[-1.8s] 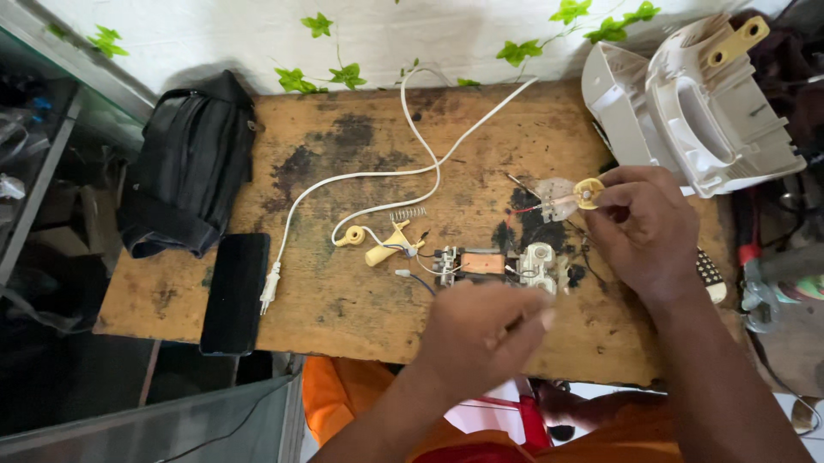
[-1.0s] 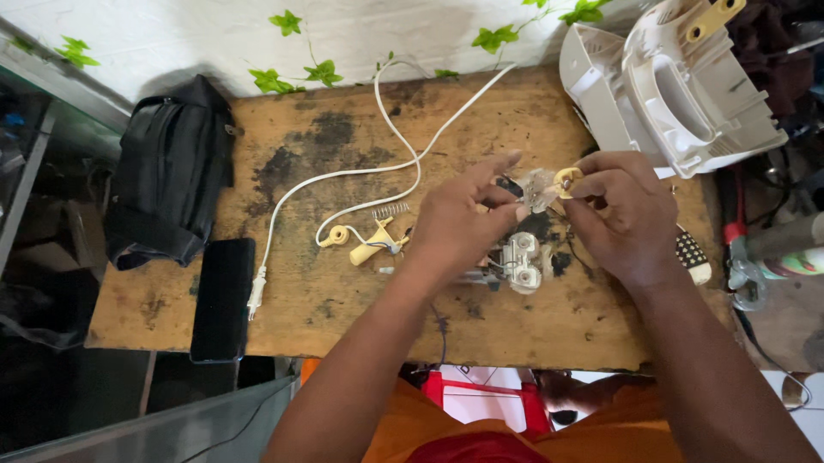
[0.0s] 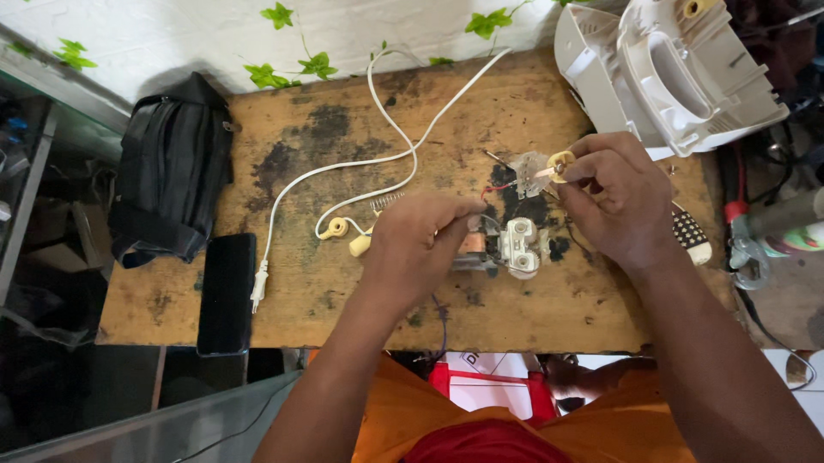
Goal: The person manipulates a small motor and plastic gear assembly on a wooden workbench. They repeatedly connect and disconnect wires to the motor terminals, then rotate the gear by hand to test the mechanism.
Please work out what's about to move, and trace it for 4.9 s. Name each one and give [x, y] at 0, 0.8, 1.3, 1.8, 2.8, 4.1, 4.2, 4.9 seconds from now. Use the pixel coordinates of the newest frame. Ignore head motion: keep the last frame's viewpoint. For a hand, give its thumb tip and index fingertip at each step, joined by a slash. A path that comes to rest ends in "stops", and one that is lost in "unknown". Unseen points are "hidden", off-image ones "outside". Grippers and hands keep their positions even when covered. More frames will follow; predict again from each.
translucent plastic switch assembly with yellow knob: [539, 171] [537, 174] [537, 172] [536, 172] [538, 174] [544, 168] [540, 170] [537, 195]
left hand: [472, 217]/[482, 210] [483, 209]/[484, 198] [479, 211]/[488, 203] [486, 208]/[500, 201] [490, 199]/[500, 191] [491, 199]/[494, 176] [491, 204]/[494, 183] [492, 210]/[496, 171]
right hand: [557, 176]/[569, 178] [553, 177]/[567, 178] [560, 179]/[568, 182] [558, 177]/[569, 180] [560, 177]/[568, 178] [568, 171]/[575, 172] [567, 176]/[570, 174] [542, 195]/[535, 181]

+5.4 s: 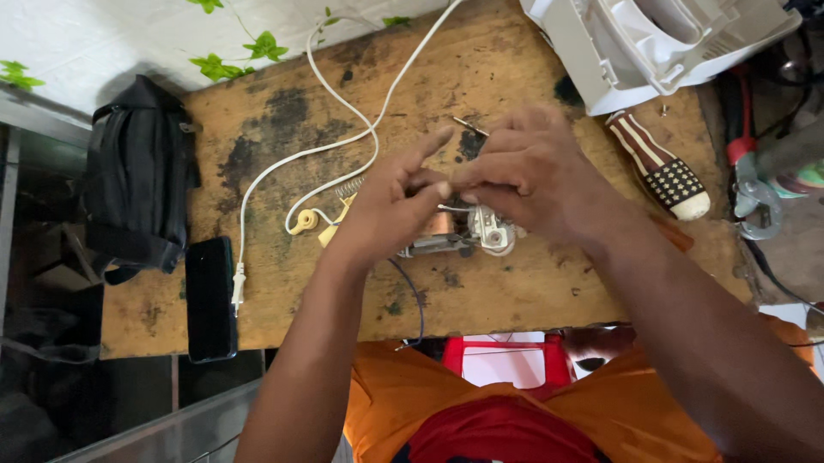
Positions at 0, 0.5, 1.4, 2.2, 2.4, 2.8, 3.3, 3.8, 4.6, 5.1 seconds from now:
small electric motor with copper coil, white gearbox and wires: [444, 229] [442, 232] [443, 231] [440, 215] [438, 212] [438, 207] [443, 220] stops
left hand: [446, 189]/[451, 130] [422, 251]/[437, 185] [441, 252]/[445, 186] [441, 237]/[444, 185] [439, 231]/[441, 171] [438, 226]/[436, 165] [445, 246]/[440, 186] [443, 246]/[437, 184] [443, 238]/[441, 189] [445, 245]/[439, 193]
right hand: [466, 204]/[454, 185] [474, 212]/[472, 203] [472, 208]/[465, 210] [474, 198]/[470, 192] [466, 199]/[471, 188] [471, 193]/[460, 180] [468, 190]/[459, 190] [469, 199]/[456, 193] [465, 195]/[460, 191] [469, 201]/[464, 201]

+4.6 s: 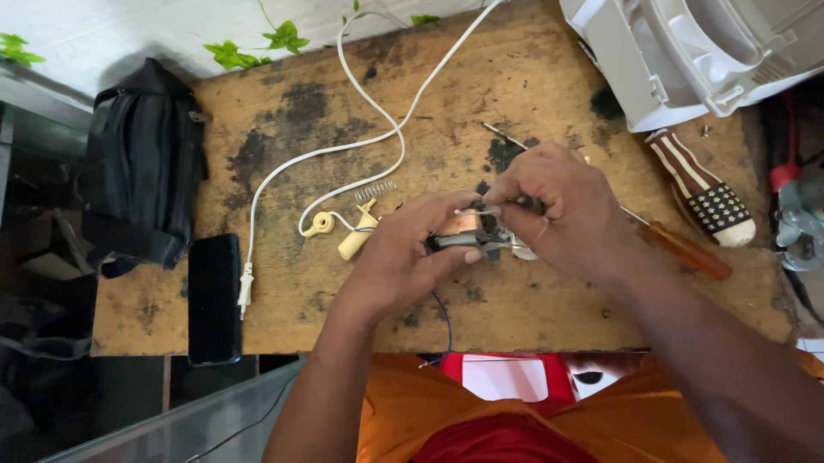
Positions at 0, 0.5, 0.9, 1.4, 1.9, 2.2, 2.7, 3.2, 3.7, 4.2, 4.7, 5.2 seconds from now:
left hand: [477, 252]/[476, 199] [477, 259]/[474, 204] [475, 258]/[474, 201] [476, 259]/[473, 200] [475, 260]/[479, 205] [475, 260]/[475, 201] [469, 262]/[468, 207] [470, 260]/[468, 204] [474, 262]/[471, 205] [474, 265]/[473, 205] [481, 262]/[473, 208] [481, 268]/[475, 208]
right hand: [499, 206]/[495, 202] [502, 213]/[498, 213] [499, 213]/[488, 204] [492, 212]/[484, 206] [489, 210]/[486, 210] [501, 208]/[486, 207] [493, 207]/[488, 202] [493, 212]/[486, 204] [488, 211]/[488, 207] [486, 219]/[485, 213] [496, 218]/[494, 215] [486, 216]/[492, 205]

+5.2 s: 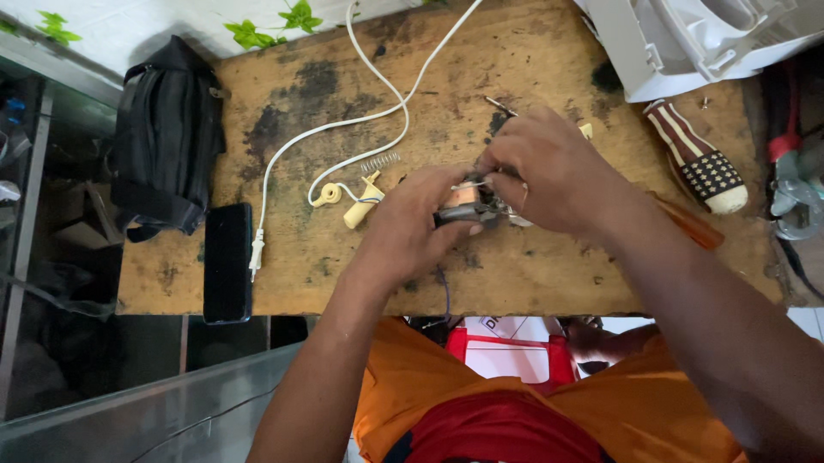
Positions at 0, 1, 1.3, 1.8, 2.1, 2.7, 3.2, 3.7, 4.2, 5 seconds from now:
left hand: [478, 232]/[474, 173] [477, 226]/[474, 164] [476, 229]/[469, 170] [480, 226]/[471, 167] [468, 222]/[466, 172] [469, 224]/[475, 186] [474, 226]/[467, 190] [473, 227]/[472, 169] stops
right hand: [485, 185]/[492, 173] [481, 172]/[485, 168] [483, 173]/[487, 167] [480, 172]/[484, 159] [485, 173]/[482, 158] [493, 171]/[482, 167] [486, 167]/[480, 179] [483, 166]/[481, 161] [478, 169]/[487, 166] [550, 138]/[533, 118]

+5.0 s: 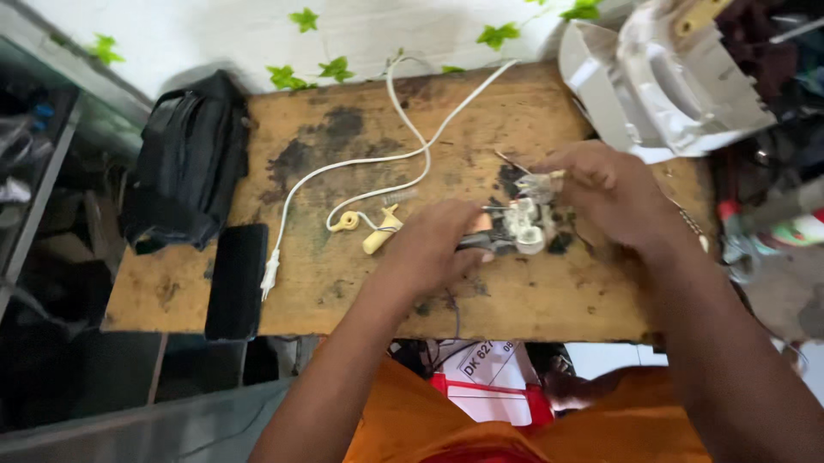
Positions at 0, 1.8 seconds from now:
small electric motor with copper coil, white gearbox and wires: [489, 229] [462, 249]
translucent plastic switch assembly with yellow knob: [538, 185] [559, 165]
left hand: [479, 258]/[483, 208] [388, 297]/[385, 267]
right hand: [553, 188]/[540, 171] [559, 179]/[560, 146]

